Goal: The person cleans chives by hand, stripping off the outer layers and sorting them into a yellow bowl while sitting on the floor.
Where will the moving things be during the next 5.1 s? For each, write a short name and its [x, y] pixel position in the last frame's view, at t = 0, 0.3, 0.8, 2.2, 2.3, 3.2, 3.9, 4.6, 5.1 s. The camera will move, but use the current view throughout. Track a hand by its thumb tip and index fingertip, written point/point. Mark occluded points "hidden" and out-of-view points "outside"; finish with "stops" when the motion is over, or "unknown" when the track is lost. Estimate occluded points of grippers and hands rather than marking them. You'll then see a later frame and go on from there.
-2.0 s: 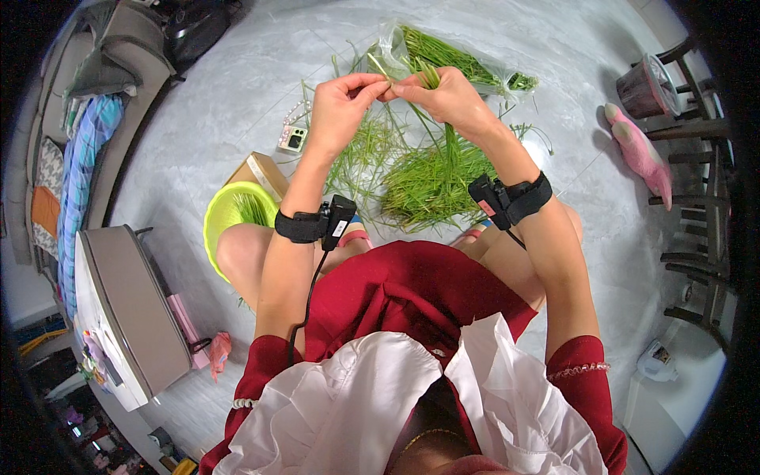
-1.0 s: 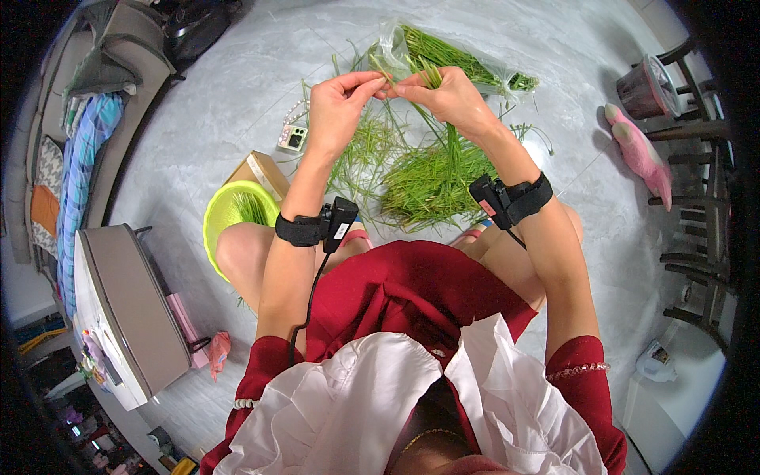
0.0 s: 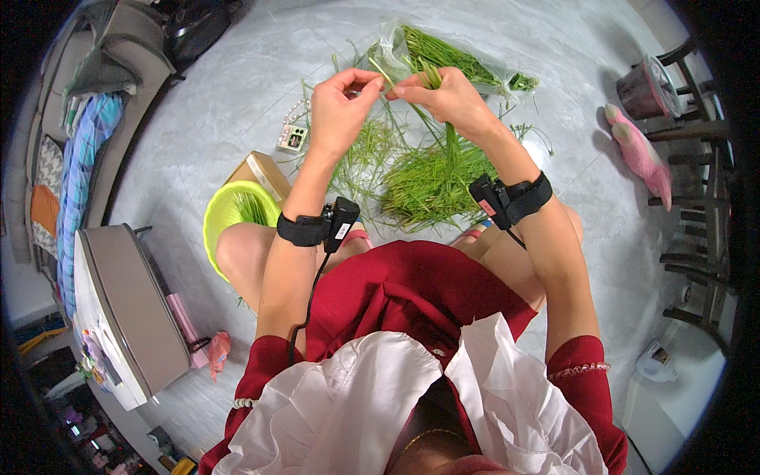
bunch of green chives: [450, 133] [448, 132] [449, 140] [435, 141] [434, 141] [428, 139] stops
single chive stalk: [417, 110] [412, 112] [418, 118] [403, 122] [403, 123] [398, 125] stops
left hand: [379, 80]/[380, 79] [350, 72]/[354, 76] [390, 84]/[387, 95] [387, 101]/[391, 102] [386, 101]/[390, 107] [383, 105]/[384, 108] [374, 100]/[378, 107] [368, 98]/[372, 106] [356, 98]/[363, 101]
right hand: [401, 90]/[399, 93] [404, 89]/[397, 96] [405, 98]/[399, 103] [394, 105]/[393, 115] [392, 105]/[393, 114] [388, 107]/[388, 115] stops

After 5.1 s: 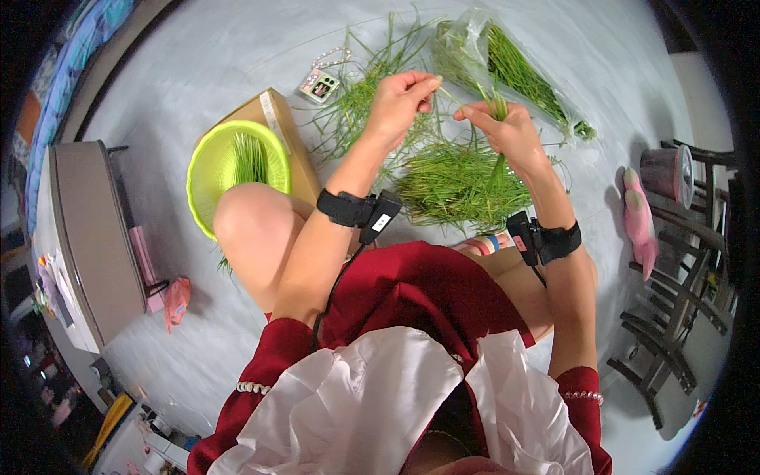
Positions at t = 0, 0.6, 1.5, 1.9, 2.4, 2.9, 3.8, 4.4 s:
single chive stalk: [473, 127] [490, 130] [479, 128] [477, 131] [474, 127] [484, 129] [477, 128] [475, 127]
left hand: [439, 78]/[442, 83] [447, 90]/[451, 87] [451, 88]/[450, 90] [458, 95]/[453, 97] [425, 66]/[424, 71] [445, 77]/[442, 77] [460, 95]/[465, 93] [460, 92]/[461, 85]

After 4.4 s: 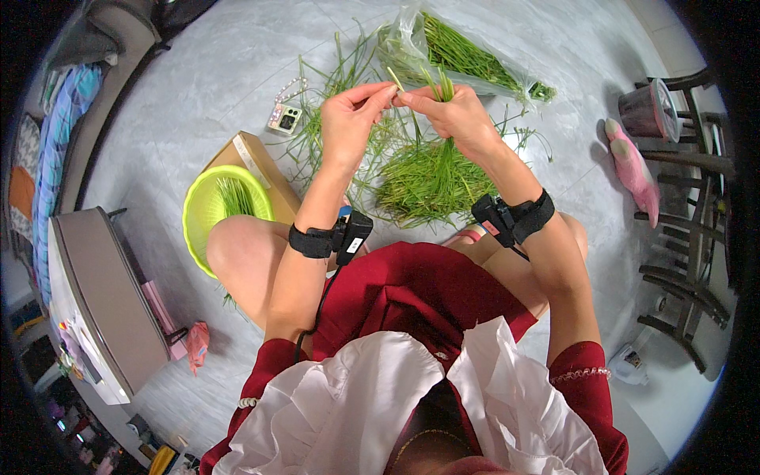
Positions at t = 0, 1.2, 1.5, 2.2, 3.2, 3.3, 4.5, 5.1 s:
bunch of green chives: [448, 145] [460, 134] [479, 124] [500, 114] [497, 112] [496, 111] [508, 107] [490, 114]
single chive stalk: [416, 120] [428, 104] [453, 96] [489, 100] [466, 92] [465, 92] [491, 94] [477, 92]
left hand: [392, 92]/[394, 85] [401, 79]/[402, 63] [441, 108]/[452, 109] [451, 121]/[465, 131] [413, 125]/[421, 117] [412, 124]/[420, 116] [394, 151]/[405, 147] [426, 91]/[416, 75]
right hand: [409, 96]/[404, 101] [449, 62]/[428, 69] [486, 45]/[462, 42] [547, 41]/[526, 34] [547, 39]/[528, 31] [545, 39]/[526, 31] [592, 53]/[581, 45] [513, 41]/[494, 47]

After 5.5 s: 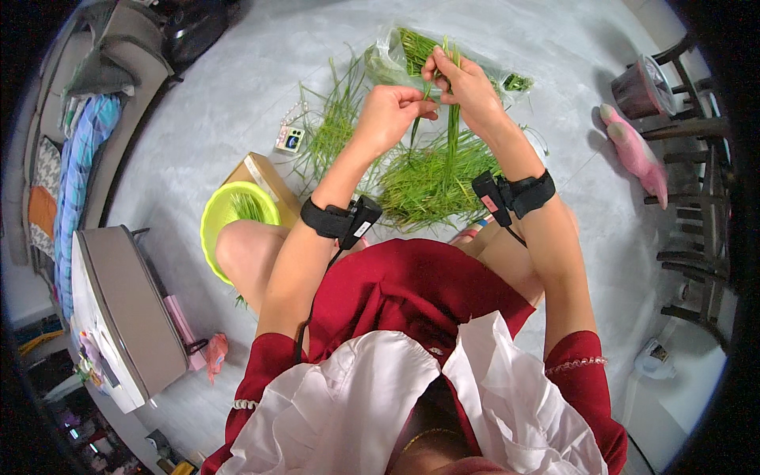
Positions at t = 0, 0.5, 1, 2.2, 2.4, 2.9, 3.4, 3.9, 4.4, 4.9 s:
bunch of green chives: [454, 121] [469, 105] [370, 70] [254, 214] stops
single chive stalk: hidden hidden hidden hidden hidden hidden hidden [385, 126] [362, 120] [352, 103]
left hand: [428, 104]/[433, 106] [392, 135]/[384, 114] [360, 85]/[359, 88] [212, 189]/[208, 185] [287, 120]/[286, 114] [367, 177]/[358, 184] [364, 178]/[360, 178] [386, 129]/[382, 130] [353, 101]/[351, 101] [330, 72]/[331, 73]
right hand: [438, 49]/[431, 67] [474, 35]/[461, 47] [481, 21]/[471, 31] [431, 111]/[425, 120] [431, 111]/[424, 120] [463, 127]/[458, 137] [465, 133]/[460, 142] [466, 136]/[463, 148] [464, 135]/[460, 146] [427, 114]/[427, 118]

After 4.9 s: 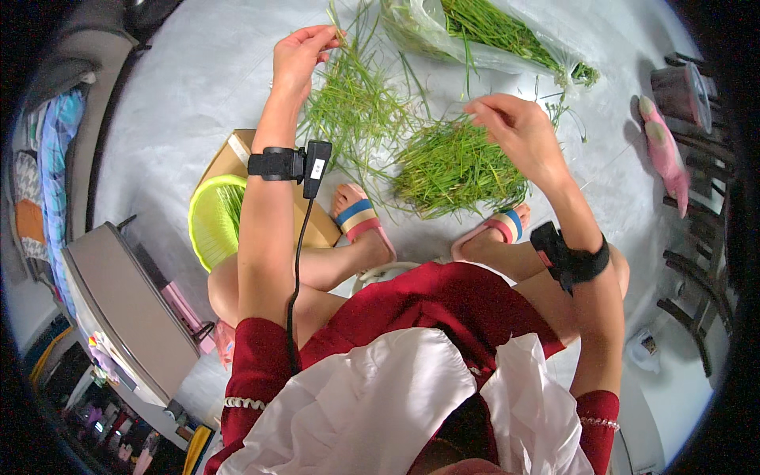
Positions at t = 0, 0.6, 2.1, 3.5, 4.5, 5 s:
single chive stalk: [366, 69] [377, 57] [400, 68] [388, 77] [370, 74] [347, 68]
left hand: [334, 28]/[335, 28] [311, 6]/[318, 6] [300, 31]/[303, 27] [344, 44]/[347, 43] [319, 30]/[325, 28] [304, 27]/[315, 27]
right hand: [483, 108]/[477, 109] [369, 37]/[368, 23] [377, 26]/[370, 31] [371, 51]/[374, 56] [359, 44]/[364, 51] [352, 44]/[356, 37]

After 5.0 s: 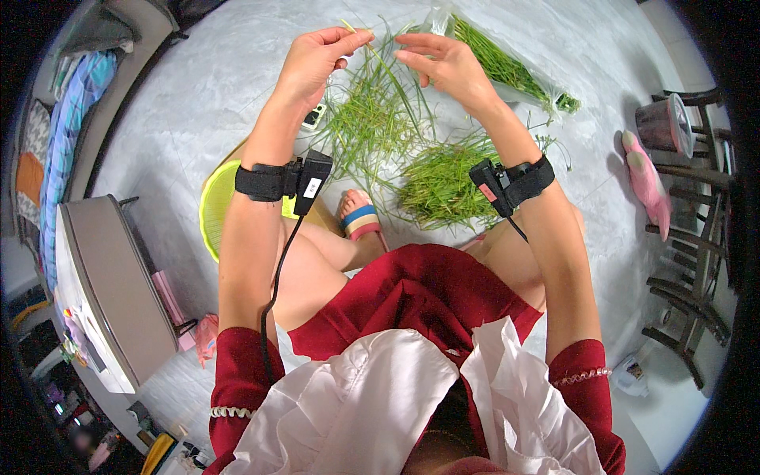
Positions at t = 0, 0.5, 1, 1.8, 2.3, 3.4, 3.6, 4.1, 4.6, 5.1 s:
single chive stalk: [391, 74] [423, 84] [424, 88] [426, 89] [423, 91] [428, 92] [429, 94] [429, 91] [427, 94] [433, 97]
left hand: [368, 36]/[372, 39] [359, 41]/[354, 41] [406, 55]/[403, 51] [398, 54]/[399, 50] [372, 37]/[371, 37] [382, 44]/[379, 47] [354, 36]/[347, 43] [386, 57]/[383, 51] [401, 57]/[402, 60] [370, 51]/[367, 55]
right hand: [400, 55]/[400, 53] [415, 64]/[420, 66] [408, 64]/[419, 61] [411, 67]/[414, 70] [410, 70]/[409, 73] [417, 72]/[417, 75] [420, 69]/[414, 72] [419, 67]/[411, 72] [411, 73]/[415, 77] [415, 75]/[416, 77]

